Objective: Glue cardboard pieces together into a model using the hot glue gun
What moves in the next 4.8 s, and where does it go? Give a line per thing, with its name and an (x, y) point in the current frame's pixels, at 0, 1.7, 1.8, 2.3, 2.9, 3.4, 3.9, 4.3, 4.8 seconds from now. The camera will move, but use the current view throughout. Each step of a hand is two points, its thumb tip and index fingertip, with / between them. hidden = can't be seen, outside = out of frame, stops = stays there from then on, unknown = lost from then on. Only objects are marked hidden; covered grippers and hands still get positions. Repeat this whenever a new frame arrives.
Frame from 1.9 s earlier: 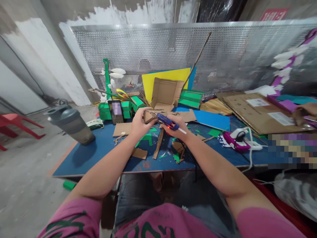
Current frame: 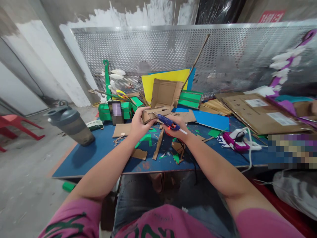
blue hot glue gun: (167, 122) hidden (177, 115) (167, 123) (169, 121) (168, 123) (165, 125) stops
brown cardboard model piece: (149, 117) (155, 111) (155, 110) (155, 112) (154, 110) (155, 111) (151, 112) stops

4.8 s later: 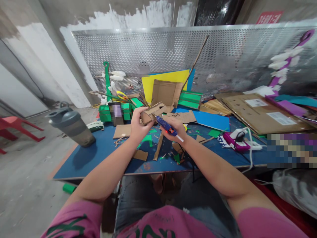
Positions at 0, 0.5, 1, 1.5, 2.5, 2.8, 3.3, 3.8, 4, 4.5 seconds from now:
brown cardboard model piece: (152, 114) (150, 113) (153, 110) (146, 114) (147, 112) (144, 110) (148, 111) (149, 113) stops
left hand: (155, 120)/(148, 109) (153, 119)/(148, 108) (152, 119)/(147, 107) (149, 118)/(144, 106) (147, 118)/(147, 109) (146, 118)/(148, 109) (150, 116)/(143, 106) (153, 117)/(143, 106) stops

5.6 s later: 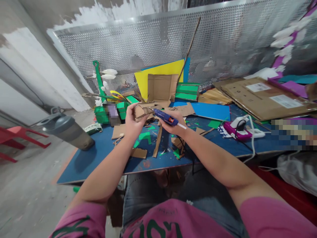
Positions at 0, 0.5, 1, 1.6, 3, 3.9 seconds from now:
blue hot glue gun: (165, 117) (166, 117) (166, 117) (166, 117) (165, 117) (170, 110)
left hand: (150, 116)/(139, 104) (150, 116)/(139, 105) (151, 117)/(139, 105) (151, 117)/(139, 104) (149, 116)/(139, 106) (139, 108)/(138, 106)
right hand: (159, 122)/(161, 121) (160, 121)/(162, 121) (160, 121)/(162, 122) (160, 120)/(163, 121) (159, 122)/(161, 121) (164, 113)/(166, 116)

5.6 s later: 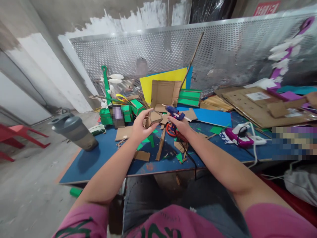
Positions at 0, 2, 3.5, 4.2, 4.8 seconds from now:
blue hot glue gun: (175, 114) (172, 121) stops
right hand: (168, 116)/(169, 117) (166, 125)/(171, 126) stops

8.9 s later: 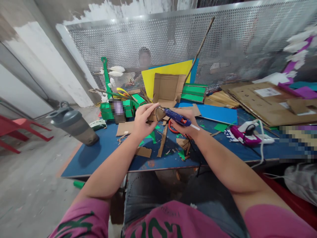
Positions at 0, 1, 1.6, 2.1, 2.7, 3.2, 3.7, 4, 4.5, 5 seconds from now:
left hand: (155, 120)/(159, 104) (155, 120)/(159, 104) (160, 119)/(156, 103) (157, 119)/(156, 102) (156, 119)/(156, 103) (154, 118)/(154, 101) (154, 117)/(152, 100) (154, 117)/(152, 101) (155, 119)/(155, 102) (156, 119)/(156, 103)

